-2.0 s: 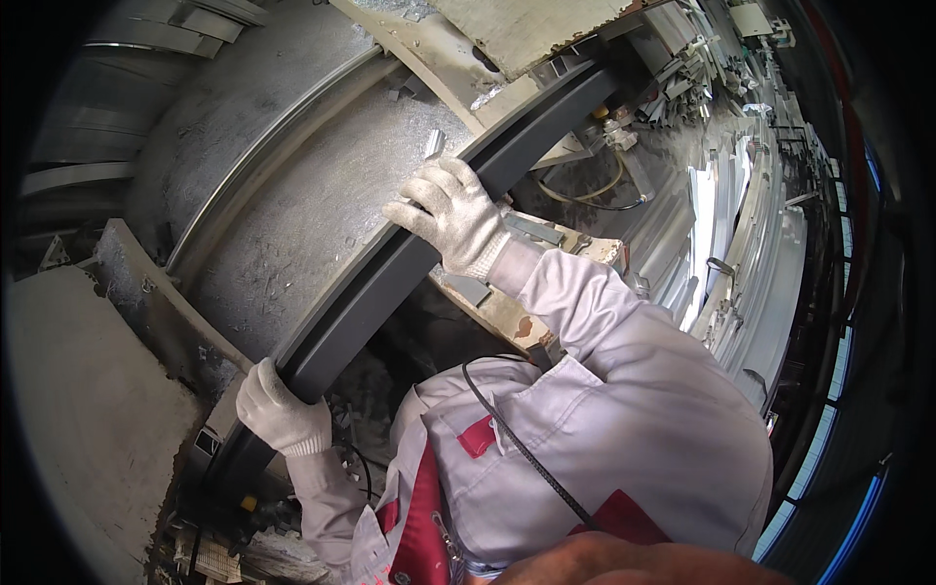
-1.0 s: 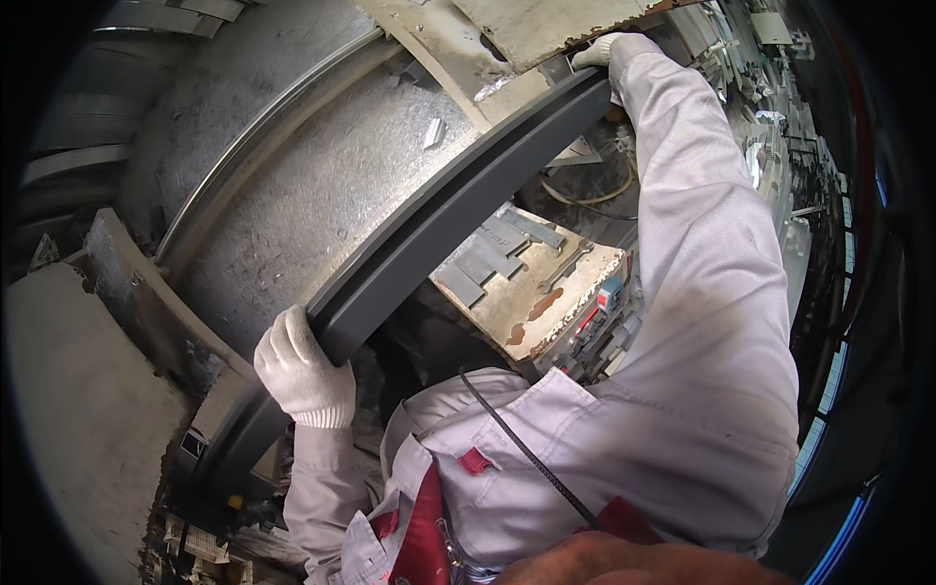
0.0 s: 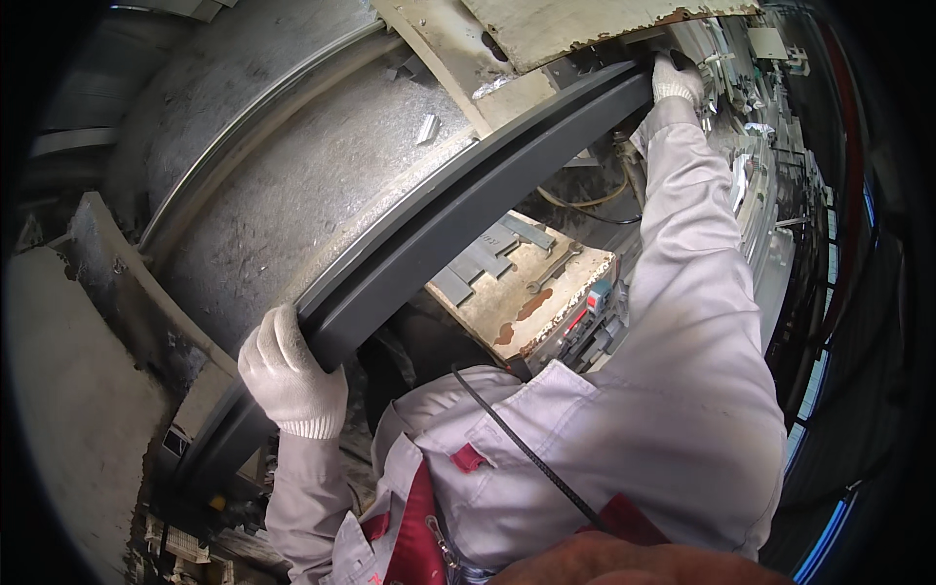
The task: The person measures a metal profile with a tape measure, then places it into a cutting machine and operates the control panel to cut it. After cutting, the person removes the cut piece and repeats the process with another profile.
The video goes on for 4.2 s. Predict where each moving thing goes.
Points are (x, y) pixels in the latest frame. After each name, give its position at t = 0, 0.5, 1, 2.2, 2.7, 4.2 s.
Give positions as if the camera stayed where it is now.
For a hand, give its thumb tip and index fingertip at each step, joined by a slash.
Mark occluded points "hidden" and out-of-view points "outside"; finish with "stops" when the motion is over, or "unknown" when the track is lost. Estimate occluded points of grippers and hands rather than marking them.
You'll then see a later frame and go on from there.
long dark gray metal profile: (431, 230) (442, 225) (436, 225) (431, 217) (420, 215) (414, 221)
right hand: (658, 49)/(670, 50) (615, 94)/(614, 87) (585, 89)/(596, 78) (574, 87)/(607, 61) (558, 72)/(579, 63) (555, 79)/(584, 63)

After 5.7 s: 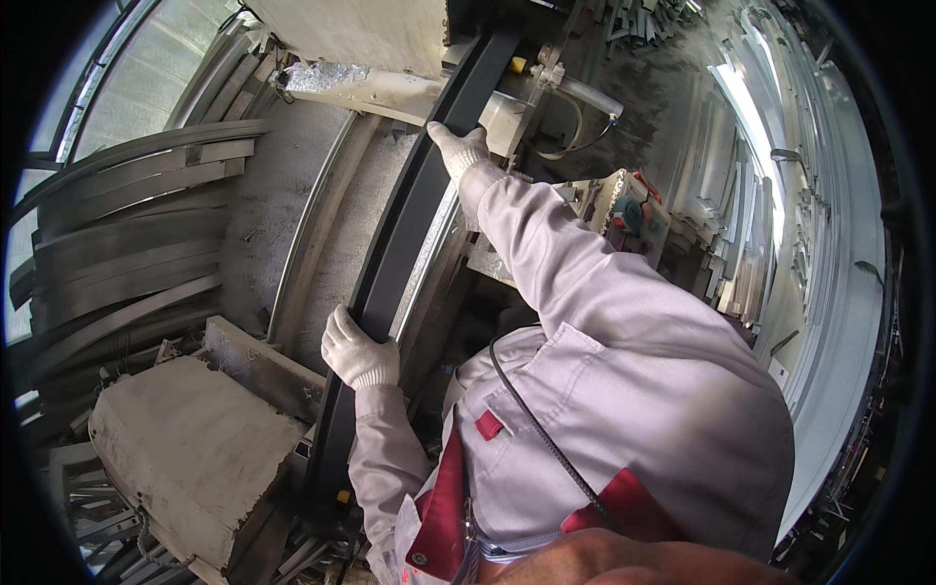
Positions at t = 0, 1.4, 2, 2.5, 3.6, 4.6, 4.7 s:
long dark gray metal profile: (401, 241) (374, 307) (386, 306) (402, 313) (407, 307) (395, 262) (394, 261)
left hand: (378, 333)/(341, 305) (346, 389)/(327, 376) (352, 386)/(331, 375) (352, 387)/(337, 378) (362, 365)/(346, 355) (362, 326)/(345, 317) (362, 325)/(345, 316)
right hand: (429, 126)/(462, 130) (444, 96)/(444, 108) (457, 92)/(454, 100) (475, 82)/(476, 91) (465, 84)/(480, 93) (450, 73)/(468, 82) (449, 72)/(467, 82)

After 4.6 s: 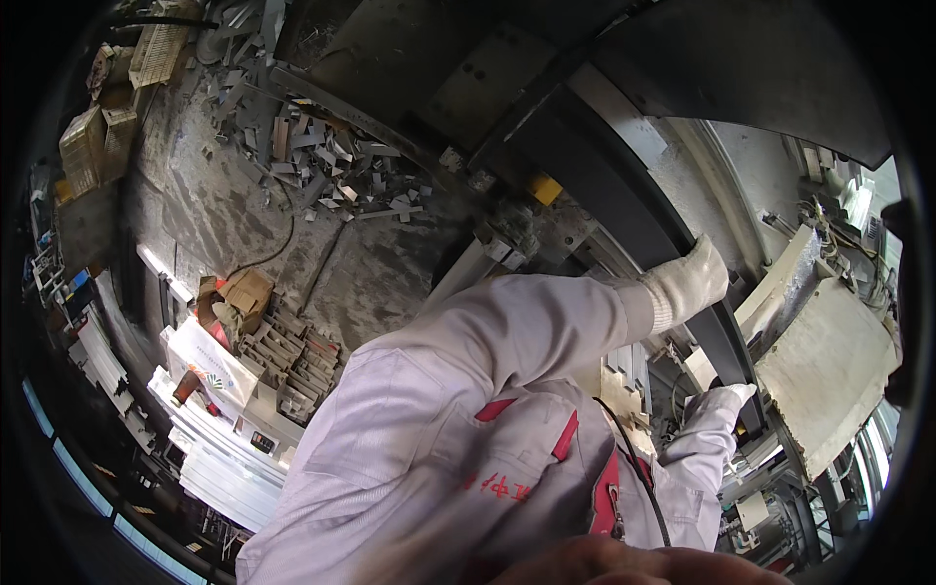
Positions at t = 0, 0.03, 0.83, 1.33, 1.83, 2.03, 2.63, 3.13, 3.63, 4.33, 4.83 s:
long dark gray metal profile: (679, 266) (680, 266) (687, 264) (709, 304) (719, 311) (726, 316) (736, 325) (741, 333) (741, 330) (740, 327) (733, 285)
left hand: (700, 288)/(711, 270) (700, 289)/(712, 269) (700, 288)/(722, 272) (689, 292)/(731, 295) (691, 294)/(739, 292) (699, 295)/(743, 297) (718, 323)/(759, 322) (734, 337)/(758, 330) (735, 333)/(756, 328) (734, 333)/(759, 324) (699, 258)/(748, 250)
right hand: (760, 387)/(745, 378) (761, 387)/(745, 378) (756, 375)/(745, 363) (750, 362)/(722, 369) (751, 344)/(721, 357) (744, 353)/(726, 357) (571, 444)/(587, 450) (571, 439)/(580, 442) (569, 432)/(570, 440) (576, 432)/(573, 438) (577, 438)/(580, 439)

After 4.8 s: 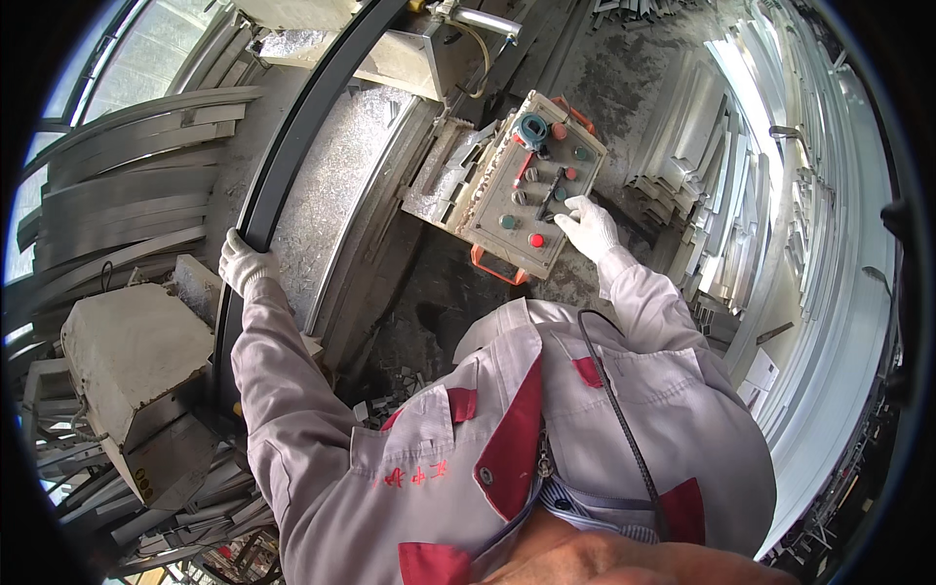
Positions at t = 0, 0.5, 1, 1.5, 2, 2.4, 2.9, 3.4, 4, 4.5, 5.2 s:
long dark gray metal profile: (273, 187) (274, 167) (269, 183) (274, 175) (262, 218) (269, 207) (270, 211) (270, 210) (271, 205) stops
left hand: (268, 245)/(231, 226) (257, 249)/(228, 230) (255, 245)/(235, 233) (258, 247)/(235, 230) (258, 239)/(241, 224) (261, 231)/(243, 217) (265, 230)/(246, 217) (267, 230)/(246, 216) (262, 223)/(246, 211) (260, 240)/(245, 226) (260, 243)/(243, 228)
right hand: (558, 217)/(569, 204) (573, 182)/(581, 150) (576, 185)/(579, 150) (577, 182)/(578, 148) (584, 175)/(583, 145) (589, 168)/(587, 137) (590, 166)/(590, 136) (590, 165)/(591, 136) (592, 159)/(590, 130) (584, 179)/(587, 145) (580, 180)/(585, 146)

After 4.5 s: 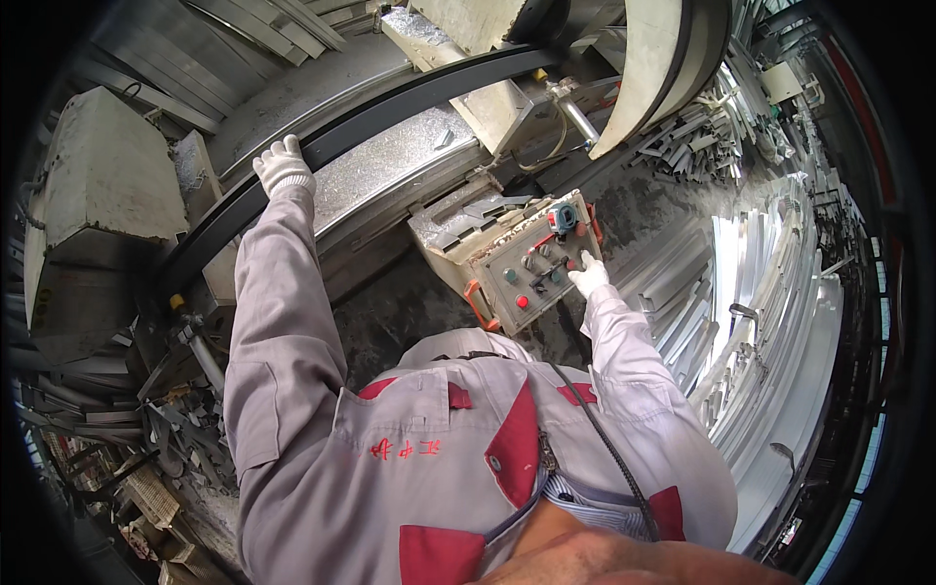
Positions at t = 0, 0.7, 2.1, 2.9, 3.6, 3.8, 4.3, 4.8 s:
right hand: (570, 276)/(585, 252) (567, 276)/(582, 252) (565, 277)/(579, 251) (565, 276)/(580, 250) (560, 283)/(584, 253) (551, 303)/(582, 279) (529, 369)/(545, 353) (525, 363)/(539, 351)

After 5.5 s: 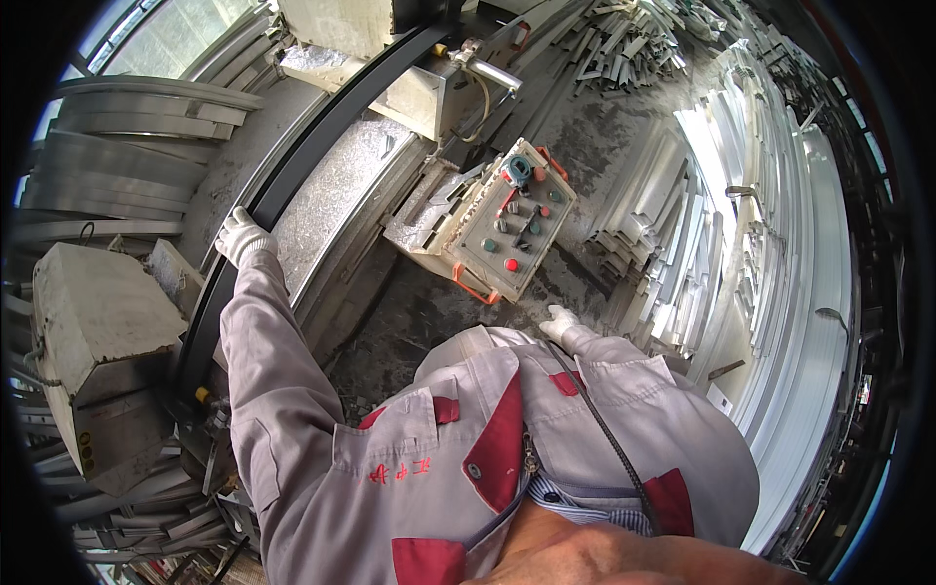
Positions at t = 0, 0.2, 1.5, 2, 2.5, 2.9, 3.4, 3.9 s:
left hand: (248, 219)/(240, 215) (248, 218)/(241, 214) (257, 238)/(235, 216) (252, 233)/(236, 217) stops
right hand: (541, 326)/(552, 308) (540, 328)/(551, 310) (546, 221)/(553, 196) (548, 221)/(551, 197) (540, 237)/(557, 200) (541, 244)/(547, 226) (540, 245)/(544, 239) (544, 246)/(547, 239)

